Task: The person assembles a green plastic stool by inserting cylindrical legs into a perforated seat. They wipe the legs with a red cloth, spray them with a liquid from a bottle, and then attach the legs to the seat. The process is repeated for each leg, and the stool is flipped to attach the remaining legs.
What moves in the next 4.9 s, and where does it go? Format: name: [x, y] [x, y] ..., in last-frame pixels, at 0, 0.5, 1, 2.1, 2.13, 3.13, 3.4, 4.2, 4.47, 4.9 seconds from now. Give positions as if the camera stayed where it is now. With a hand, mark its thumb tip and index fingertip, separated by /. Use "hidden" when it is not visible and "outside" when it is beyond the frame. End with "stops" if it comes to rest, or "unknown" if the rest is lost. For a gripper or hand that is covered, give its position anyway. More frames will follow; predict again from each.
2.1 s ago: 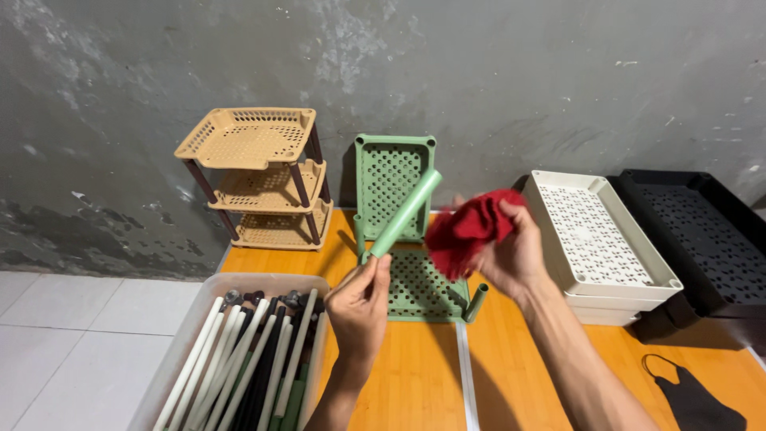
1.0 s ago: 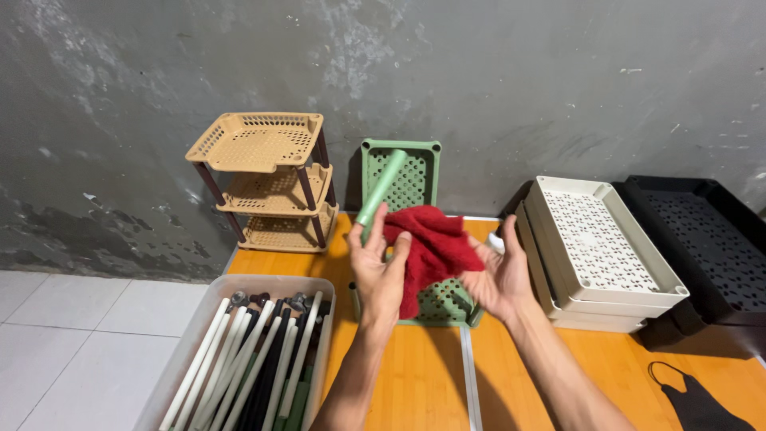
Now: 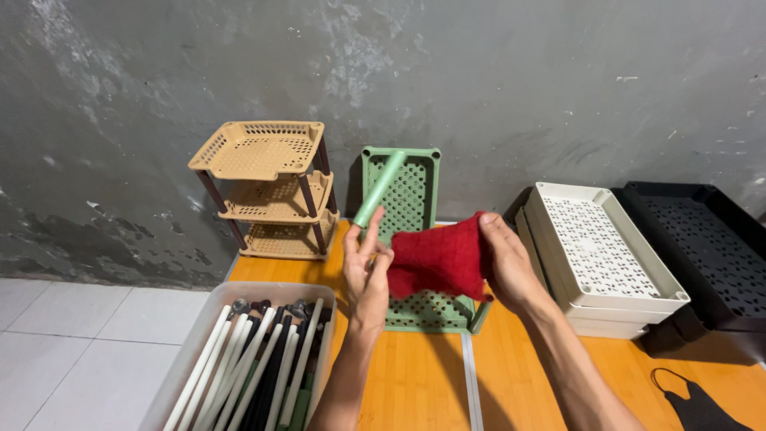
green cylindrical leg: [379, 189] [383, 206] [384, 202] [364, 164] [360, 164] [360, 186] [369, 198] [449, 238] [442, 255] [452, 227]
red cloth: [439, 262] [453, 272] [459, 272] [436, 257] [436, 256] [434, 273] [458, 271] [433, 254] [461, 231] [424, 259]
left hand: [386, 250]/[370, 218] [392, 246]/[378, 223] [413, 252]/[377, 221] [400, 235]/[355, 189] [399, 234]/[355, 189] [402, 251]/[357, 204] [381, 241]/[362, 217] [432, 290]/[430, 274] [413, 274]/[421, 280] [415, 264]/[421, 259]
right hand: [485, 218]/[470, 227] [494, 209]/[455, 218] [501, 212]/[470, 220] [472, 242]/[476, 244] [472, 239]/[475, 244] [459, 284]/[454, 252] [472, 269]/[464, 260] [451, 227]/[429, 226] [485, 206]/[460, 203] [441, 241]/[424, 227]

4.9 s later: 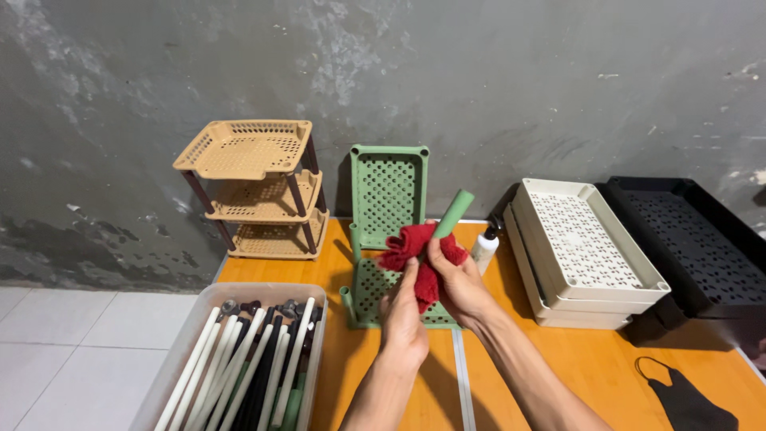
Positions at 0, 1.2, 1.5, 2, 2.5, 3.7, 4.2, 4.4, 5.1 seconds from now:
green cylindrical leg: [446, 225] [397, 241] [399, 238] [413, 228] [451, 231] [464, 263] [463, 255] [469, 235] [507, 152]
red cloth: [419, 257] [499, 271] [493, 287] [499, 303] stops
green perforated tray with legs: [395, 293] [395, 293] [395, 293] [395, 293] [395, 293] [411, 262] [408, 253] [407, 234] [432, 197]
left hand: [411, 262]/[416, 258] [363, 274]/[375, 278] [367, 269]/[382, 276] [383, 265]/[396, 269] [425, 271]/[433, 277] [365, 259]/[361, 270] [364, 257]/[360, 271] [364, 240]/[348, 237] [384, 273]/[374, 256]
right hand: [436, 240]/[419, 226] [514, 272]/[503, 266] [511, 284]/[498, 279] [521, 255]/[523, 245] [455, 243]/[472, 231] [464, 265]/[461, 265] [465, 258]/[462, 259] [470, 241]/[472, 236] [507, 163]/[491, 155]

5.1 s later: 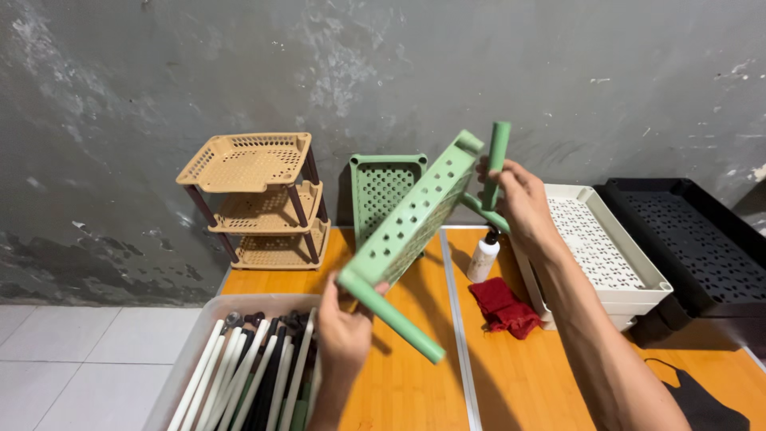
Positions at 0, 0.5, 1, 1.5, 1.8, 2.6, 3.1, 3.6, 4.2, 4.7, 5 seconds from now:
green cylindrical leg: [496, 165] [482, 164] [440, 235] [446, 236] [434, 235] [428, 240] [431, 235] [432, 234] [435, 232] [394, 194] [319, 187]
green perforated tray with legs: [416, 217] [405, 254] [399, 280] [392, 258] [389, 267] [393, 271] [398, 274] [398, 274] [399, 272] [398, 277] [397, 268]
left hand: [379, 289]/[369, 272] [394, 347]/[374, 326] [406, 276]/[373, 240] [410, 262]/[374, 228] [408, 255]/[370, 218] [411, 259]/[375, 221] [414, 258]/[379, 218] [416, 256]/[381, 214] [418, 256]/[383, 213] [369, 227]/[343, 198] [329, 225]/[327, 216]
right hand: [496, 176]/[481, 169] [444, 179]/[447, 167] [416, 254]/[409, 230] [451, 244]/[454, 230] [434, 250]/[437, 226] [432, 250]/[426, 228] [432, 250]/[427, 227] [431, 252]/[429, 226] [429, 247]/[428, 220] [472, 224]/[465, 213] [474, 274]/[457, 257]

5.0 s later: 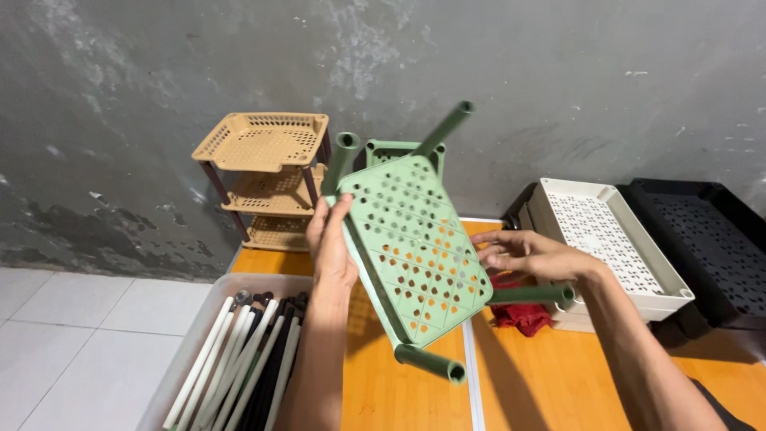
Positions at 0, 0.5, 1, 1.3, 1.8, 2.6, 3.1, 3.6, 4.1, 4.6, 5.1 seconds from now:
green cylindrical leg: [339, 162] [275, 197] [335, 236] [352, 265] [358, 285] stops
green perforated tray with legs: [413, 248] [381, 217] [413, 218] [416, 252] [415, 274] [413, 281] stops
green perforated tray: [401, 153] [401, 153] [401, 153] [401, 153] [401, 153] [401, 153] [401, 153] [401, 153] [401, 135] [404, 117] [415, 80]
left hand: [347, 200]/[345, 191] [306, 219]/[293, 210] [359, 241]/[350, 242] [372, 269]/[355, 271] [376, 290]/[363, 294] [372, 316]/[359, 300] [377, 249]/[369, 237] [380, 197]/[378, 187] [373, 174]/[362, 166] [377, 154]/[371, 146] [385, 116]/[373, 104]
right hand: [491, 258]/[474, 240] [487, 244]/[472, 243] [482, 241]/[491, 226] [474, 265]/[479, 253] [466, 283]/[471, 278] [491, 293]/[487, 291] [486, 257]/[482, 250] [459, 210]/[454, 208] [439, 181]/[445, 179] [441, 166]/[447, 165] [466, 134]/[477, 133]

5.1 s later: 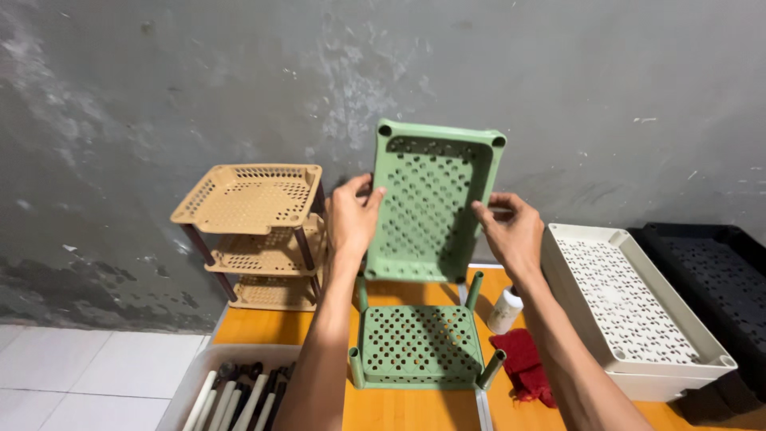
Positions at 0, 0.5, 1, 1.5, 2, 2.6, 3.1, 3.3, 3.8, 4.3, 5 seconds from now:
green perforated tray: [430, 205] [446, 259] [459, 351] [476, 362] [482, 376] [489, 344] [486, 349] [467, 372] [448, 338] [464, 321] [415, 322]
green perforated tray: hidden [394, 257] [427, 346] [446, 354] [447, 368] [452, 335] [445, 339] [422, 367] [405, 340] [409, 327] [383, 361]
left hand: [384, 188]/[371, 174] [417, 238]/[399, 220] [453, 316]/[442, 298] [473, 350]/[460, 338] [463, 355]/[448, 349] [463, 397]/[449, 395] [470, 391]/[446, 385] [445, 357]/[418, 350] [415, 289]/[397, 291] [413, 301]/[372, 265] [352, 323]/[325, 300]
right hand: [477, 204]/[489, 201] [496, 248]/[499, 242] [466, 297]/[468, 286] [482, 318]/[490, 272] [493, 334]/[481, 293] [490, 239]/[477, 237] [492, 237]/[472, 229] [498, 236]/[492, 211] [453, 396]/[454, 362] [463, 377]/[470, 340] [510, 320]/[525, 315]

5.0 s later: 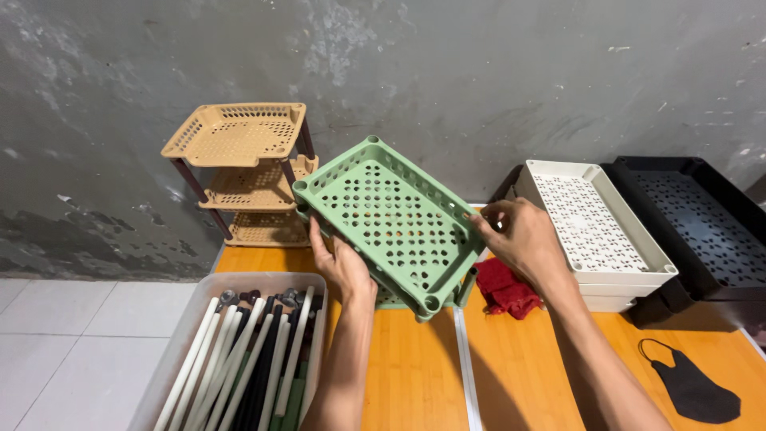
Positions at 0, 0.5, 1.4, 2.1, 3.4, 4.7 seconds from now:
green perforated tray: [391, 224] [395, 224] [474, 155] [507, 146] [470, 174] [418, 217]
green perforated tray: [365, 263] [360, 258] [392, 156] [396, 153] [392, 140] [392, 140]
left hand: [335, 228]/[311, 213] [336, 227]/[317, 204] [350, 136]/[344, 134] [362, 144]/[356, 140] [416, 162]/[424, 148] [302, 215]/[321, 214]
right hand: [474, 218]/[489, 216] [471, 232]/[487, 240] [511, 215]/[504, 226] [505, 229]/[509, 210] [494, 230]/[482, 237] [501, 222]/[488, 212]

